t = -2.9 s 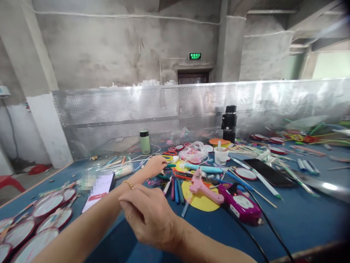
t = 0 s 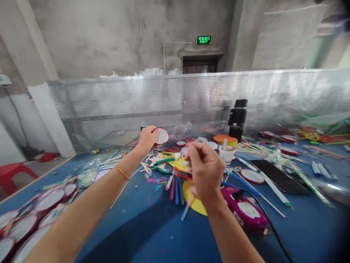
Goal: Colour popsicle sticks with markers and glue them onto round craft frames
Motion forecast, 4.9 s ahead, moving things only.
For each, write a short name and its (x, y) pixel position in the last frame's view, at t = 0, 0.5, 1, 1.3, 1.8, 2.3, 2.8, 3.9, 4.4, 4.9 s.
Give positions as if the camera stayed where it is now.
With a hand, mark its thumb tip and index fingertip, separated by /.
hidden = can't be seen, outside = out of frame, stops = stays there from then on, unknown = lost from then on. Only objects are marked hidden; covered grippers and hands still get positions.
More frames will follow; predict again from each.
round red-rimmed mirror frame: (161, 136) (125, 183) (127, 180) (130, 183) (132, 189) (135, 204) (126, 206) (124, 223) (114, 211) (122, 182)
left hand: (159, 131)/(160, 134) (135, 168)/(141, 171) (131, 174)/(139, 167) (133, 175)/(142, 170) (134, 179)/(143, 174) (145, 188)/(149, 184) (146, 185)/(147, 183) (150, 196)/(147, 192) (146, 182)/(144, 183) (134, 163)/(135, 165)
right hand: (187, 146)/(183, 148) (158, 170)/(160, 170) (151, 178)/(152, 171) (149, 177)/(151, 171) (153, 173)/(151, 173) (150, 176)/(148, 174) (139, 180)/(145, 174) (145, 175)/(145, 173) (141, 172)/(147, 176) (134, 180)/(138, 184)

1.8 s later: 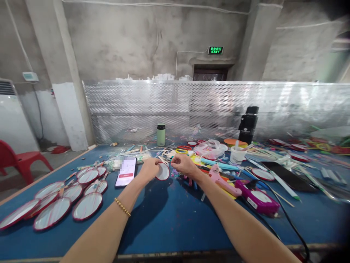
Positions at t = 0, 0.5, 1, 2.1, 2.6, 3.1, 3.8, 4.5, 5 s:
round red-rimmed mirror frame: (162, 172) (170, 180) (169, 178) (175, 184) (170, 175) (162, 163) (168, 159) (168, 165) (162, 162)
left hand: (157, 167)/(163, 165) (168, 175)/(171, 172) (171, 172)/(170, 171) (180, 176)/(175, 175) (174, 167)/(170, 168) (159, 153)/(158, 156) (166, 163)/(170, 161) (166, 170)/(169, 164) (158, 162)/(160, 160)
right hand: (173, 164)/(171, 164) (172, 166)/(169, 164) (167, 166)/(168, 163) (171, 163)/(169, 162) (169, 158)/(173, 163) (163, 165)/(166, 169) (166, 164)/(167, 166) (163, 162)/(165, 165) (165, 164)/(166, 162)

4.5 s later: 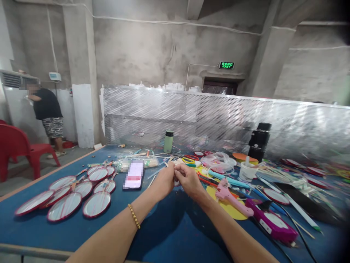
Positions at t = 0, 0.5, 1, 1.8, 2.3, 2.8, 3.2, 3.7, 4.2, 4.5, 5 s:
round red-rimmed mirror frame: (176, 174) (170, 169) (165, 166) (165, 167) (166, 167) (170, 180) (173, 183) (173, 182) (181, 173) (181, 174) (171, 175)
left hand: (173, 179)/(177, 172) (166, 169)/(169, 167) (167, 162)/(166, 164) (165, 161)/(164, 163) (163, 166)/(164, 162) (167, 176)/(169, 173) (170, 178)/(171, 172) (170, 177)/(170, 177) (180, 174)/(176, 174) (178, 172)/(175, 174) (167, 169)/(165, 173)
right hand: (172, 170)/(173, 173) (173, 172)/(175, 170) (172, 176)/(172, 175) (170, 176)/(172, 174) (171, 177)/(170, 175) (175, 170)/(173, 170) (174, 174)/(166, 172) (174, 172)/(169, 172) (180, 165)/(175, 164) (180, 166)/(175, 164) (185, 174)/(183, 177)

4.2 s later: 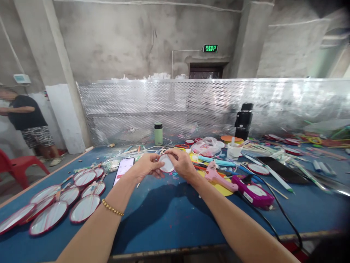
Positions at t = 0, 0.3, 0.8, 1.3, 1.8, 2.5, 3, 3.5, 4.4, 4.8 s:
round red-rimmed mirror frame: (166, 163) (167, 163) (158, 166) (157, 163) (156, 163) (156, 172) (159, 178) stops
left hand: (168, 164)/(165, 164) (167, 162)/(164, 165) (157, 161)/(154, 165) (154, 159)/(156, 161) (154, 160)/(156, 163) (157, 166)/(157, 168) (158, 169)/(156, 171) (172, 165)/(172, 165) (181, 165)/(182, 159) (185, 165)/(180, 169)
right hand: (169, 155)/(163, 154) (169, 155)/(163, 155) (175, 163)/(174, 166) (174, 171)/(173, 173) (180, 169)/(177, 172) (178, 169)/(177, 172) (179, 165)/(177, 166) (171, 161)/(170, 162) (179, 153)/(177, 154) (178, 152)/(176, 153)

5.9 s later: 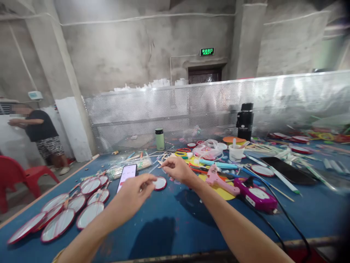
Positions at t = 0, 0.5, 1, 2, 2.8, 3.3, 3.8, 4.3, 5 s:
round red-rimmed mirror frame: (160, 183) (160, 183) (160, 183) (160, 183) (163, 175) (166, 176) (166, 174) (165, 170) (158, 160)
left hand: (156, 188)/(158, 188) (172, 165)/(166, 168) (169, 165)/(165, 170) (165, 167)/(161, 174) (165, 185)/(163, 171) (166, 186)/(170, 169) (166, 182)/(171, 168) (166, 176)/(168, 165) (165, 166)/(159, 154)
right hand: (165, 169)/(161, 170) (168, 164)/(166, 162) (167, 168)/(163, 165) (166, 162)/(161, 159) (164, 174)/(166, 167) (165, 176)/(167, 174) (163, 175)/(164, 173) (165, 169)/(160, 165) (162, 162)/(161, 160)

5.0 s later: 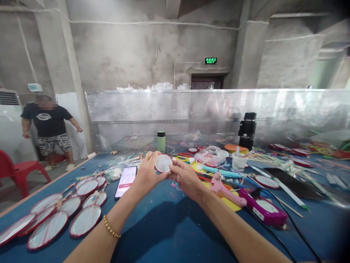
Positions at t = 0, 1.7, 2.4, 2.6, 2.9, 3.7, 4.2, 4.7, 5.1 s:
round red-rimmed mirror frame: (163, 164) (162, 167) (163, 168) (164, 170) (165, 173) (168, 184) (167, 182) (168, 170) (168, 170)
left hand: (169, 171)/(164, 158) (158, 162)/(156, 170) (160, 163)/(158, 171) (162, 164)/(159, 172) (164, 166)/(160, 173) (171, 174)/(168, 182) (165, 172)/(162, 181) (165, 170)/(167, 171) (165, 169)/(169, 163)
right hand: (168, 166)/(165, 164) (167, 163)/(163, 166) (168, 163)/(162, 165) (170, 161)/(163, 164) (173, 155)/(161, 164) (172, 172)/(170, 173) (172, 167)/(173, 169) (170, 166)/(171, 173) (173, 166)/(173, 171)

